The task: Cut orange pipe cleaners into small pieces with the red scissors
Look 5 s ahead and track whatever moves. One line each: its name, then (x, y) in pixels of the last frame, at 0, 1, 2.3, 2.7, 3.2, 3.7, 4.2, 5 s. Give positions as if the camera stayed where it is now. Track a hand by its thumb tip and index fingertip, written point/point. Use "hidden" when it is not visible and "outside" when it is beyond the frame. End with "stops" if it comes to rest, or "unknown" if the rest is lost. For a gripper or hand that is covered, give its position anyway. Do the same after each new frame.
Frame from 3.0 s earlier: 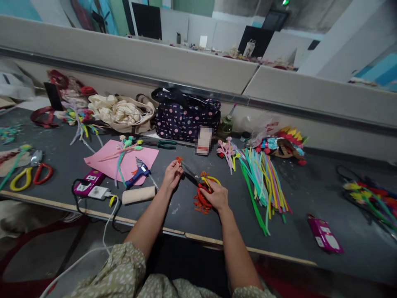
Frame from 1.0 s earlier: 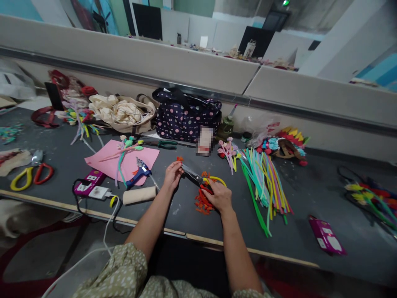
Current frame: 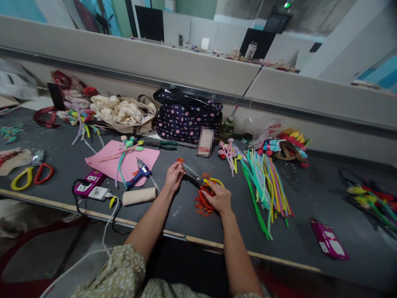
red and yellow handled scissors: (203, 182) (202, 182) (206, 177) (205, 182) (209, 186) (219, 186) (219, 185) (222, 183)
short orange pipe cleaner piece: (182, 163) (182, 166) (180, 165) (182, 166) (187, 179) hidden hidden hidden
left hand: (183, 165)/(182, 164) (183, 167)/(181, 167) (181, 166)/(179, 165) (185, 167)/(184, 165) (189, 180)/(190, 179) (198, 197)/(200, 194) (198, 204)/(211, 192) (204, 177)/(201, 177)
right hand: (203, 190)/(207, 181) (202, 190)/(206, 181) (206, 184)/(212, 178) (205, 190)/(210, 182) (208, 191)/(214, 183) (219, 189)/(221, 183) (219, 190)/(219, 185) (223, 189)/(221, 183)

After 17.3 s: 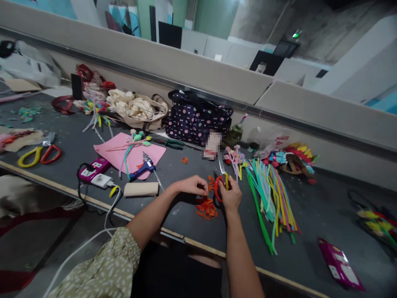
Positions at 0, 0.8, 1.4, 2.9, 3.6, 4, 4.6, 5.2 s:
red and yellow handled scissors: (222, 175) (225, 175) (226, 173) (224, 174) (212, 179) (211, 179) (208, 181) (207, 181)
short orange pipe cleaner piece: hidden hidden hidden (210, 175) (197, 160) (193, 156) stops
left hand: (207, 196)/(207, 196) (203, 195)/(206, 195) (211, 186)/(212, 187) (210, 176)/(209, 176) (198, 162)/(196, 161) (193, 158)/(193, 157) stops
right hand: (220, 181)/(225, 177) (222, 180)/(226, 177) (225, 178)/(225, 176) (222, 179)/(223, 177) (212, 185)/(216, 176) (209, 189)/(216, 176) (209, 188)/(213, 178) (209, 187)/(213, 178)

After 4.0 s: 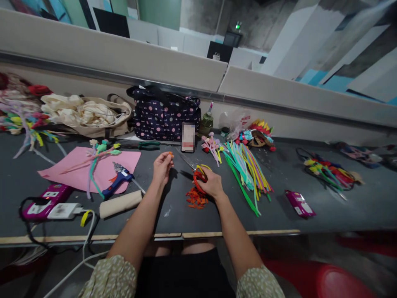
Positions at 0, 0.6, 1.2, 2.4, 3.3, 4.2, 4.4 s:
short orange pipe cleaner piece: (171, 154) (171, 155) (172, 155) (171, 156) (163, 158) (170, 158) (170, 157)
left hand: (172, 156)/(171, 154) (173, 156)/(171, 155) (174, 157)/(171, 155) (173, 157)/(171, 156) (162, 158)/(160, 157) (171, 158)/(168, 158) (172, 158)/(169, 157)

